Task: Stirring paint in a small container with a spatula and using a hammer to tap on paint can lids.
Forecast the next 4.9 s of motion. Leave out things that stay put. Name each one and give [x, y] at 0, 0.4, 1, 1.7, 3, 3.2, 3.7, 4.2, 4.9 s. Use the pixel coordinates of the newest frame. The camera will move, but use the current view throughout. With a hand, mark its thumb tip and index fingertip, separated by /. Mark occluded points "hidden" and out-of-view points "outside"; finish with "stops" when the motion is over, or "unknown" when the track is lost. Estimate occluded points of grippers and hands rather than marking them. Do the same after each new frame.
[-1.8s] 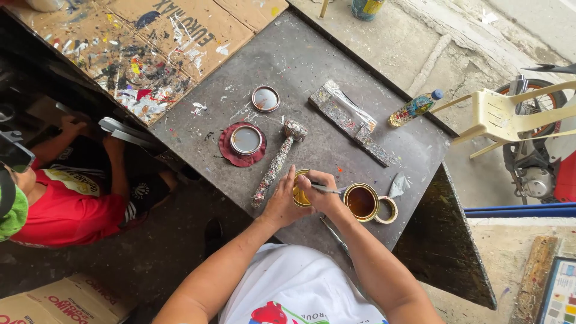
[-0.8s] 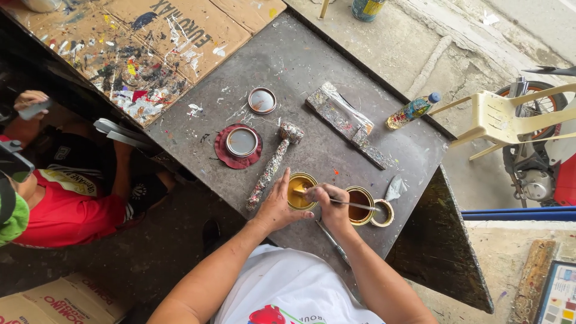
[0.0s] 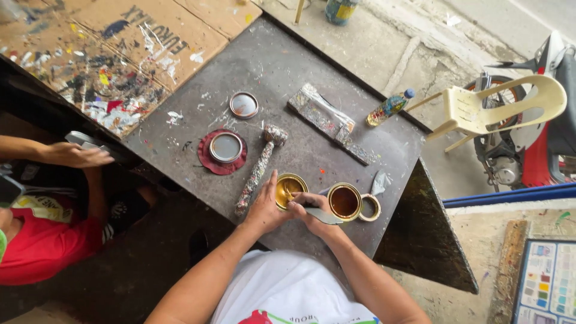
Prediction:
long metal spatula: [313, 212] [307, 191] [323, 211] [307, 193] [324, 204] [313, 190] [302, 188] [320, 187] [318, 192]
right hand: [291, 202]/[293, 209] [285, 180]/[285, 192] [300, 196]/[299, 210] [294, 184]/[295, 198] [302, 194]/[295, 199] [291, 181]/[285, 189] [281, 187]/[285, 198] [298, 180]/[293, 189] [298, 185]/[306, 200]

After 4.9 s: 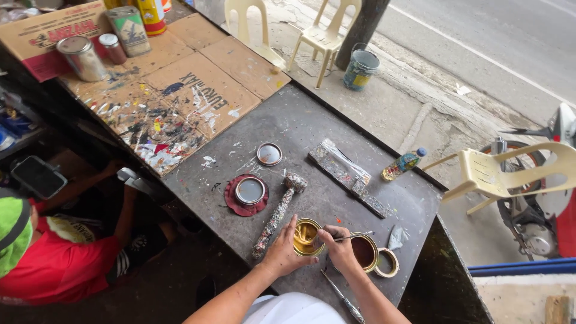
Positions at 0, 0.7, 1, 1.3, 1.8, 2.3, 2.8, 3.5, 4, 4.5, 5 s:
long metal spatula: [337, 238] [324, 228] [333, 243] [323, 234] [347, 227] [358, 238] [326, 223] [361, 236] [317, 226] [341, 223] [341, 237]
right hand: [317, 230]/[325, 245] [308, 220]/[306, 234] [317, 240]/[313, 246] [302, 227]/[305, 241] [343, 211]/[330, 229] [364, 223]/[344, 239] [307, 214]/[311, 231] [361, 217]/[348, 236] [298, 223]/[301, 229] [334, 210]/[326, 226] [325, 225]/[321, 242]

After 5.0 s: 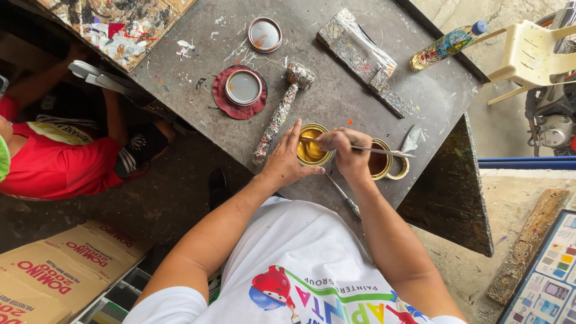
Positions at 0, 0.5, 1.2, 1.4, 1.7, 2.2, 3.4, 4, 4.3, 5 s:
long metal spatula: [353, 147] [339, 130] [333, 148] [333, 134] [343, 151] [363, 146] [336, 133] [365, 128] [379, 142] [342, 130]
right hand: [334, 133]/[328, 151] [315, 116]/[316, 137] [308, 139]/[310, 149] [305, 120]/[312, 140] [313, 137]/[318, 154] [334, 137]/[330, 147] [308, 132]/[305, 140] [367, 111]/[346, 131] [394, 123]/[368, 141] [329, 118]/[322, 140]

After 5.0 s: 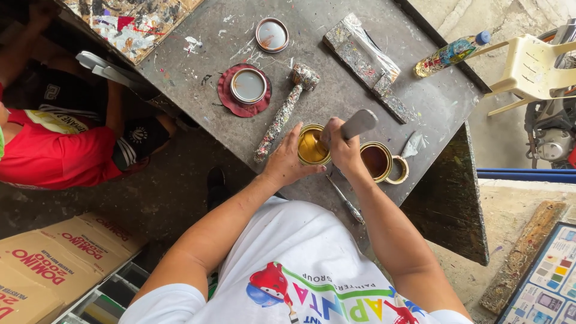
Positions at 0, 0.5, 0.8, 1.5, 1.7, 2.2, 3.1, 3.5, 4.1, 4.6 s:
long metal spatula: [346, 131] [378, 145] [360, 150] [367, 136] [369, 152] [334, 137] [360, 162] [346, 140] [341, 177] [341, 151]
right hand: [333, 120]/[326, 141] [393, 129]/[365, 142] [356, 142]/[339, 155] [368, 117]/[349, 137] [374, 134]/[349, 151] [312, 126]/[309, 143] [344, 145]/[333, 157] [324, 128]/[317, 136] [325, 162]/[317, 166] [319, 138]/[313, 146]

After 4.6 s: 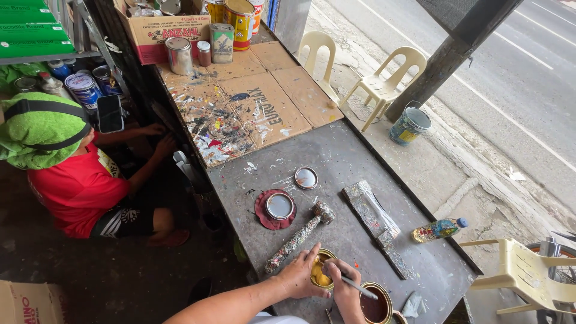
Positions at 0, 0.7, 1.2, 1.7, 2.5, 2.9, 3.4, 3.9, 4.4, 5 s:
long metal spatula: [347, 281] [346, 281] [339, 299] [348, 289] [350, 296] [358, 289] [355, 288] [357, 286] [354, 284] [355, 282]
right hand: [331, 263]/[324, 269] [330, 262]/[322, 267] [321, 277]/[317, 284] [330, 269]/[323, 270] [332, 278]/[324, 282] [338, 271]/[330, 273] [336, 271]/[328, 274] [338, 269]/[329, 274] [334, 268]/[326, 276] [333, 265]/[325, 266]

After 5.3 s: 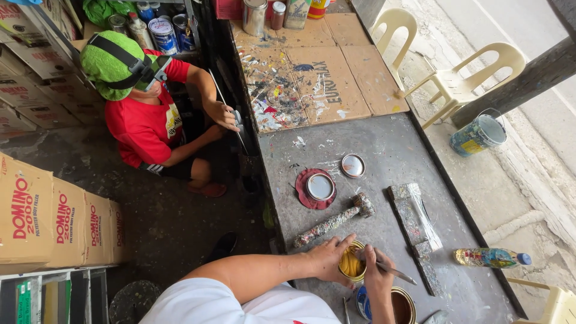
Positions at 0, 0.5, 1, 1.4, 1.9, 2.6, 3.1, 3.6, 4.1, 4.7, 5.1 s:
long metal spatula: [383, 266] [394, 288] [388, 260] [398, 269] [407, 287] [390, 277] [388, 282] [386, 263] [379, 287] [383, 269] [389, 287]
right hand: [368, 246]/[362, 262] [383, 263]/[366, 271] [380, 243]/[367, 255] [399, 252]/[384, 259] [413, 271]/[390, 278] [370, 252]/[368, 266] [369, 256]/[362, 268] [377, 242]/[362, 256] [380, 272]/[365, 278] [365, 247]/[354, 253] [367, 266]/[358, 277]

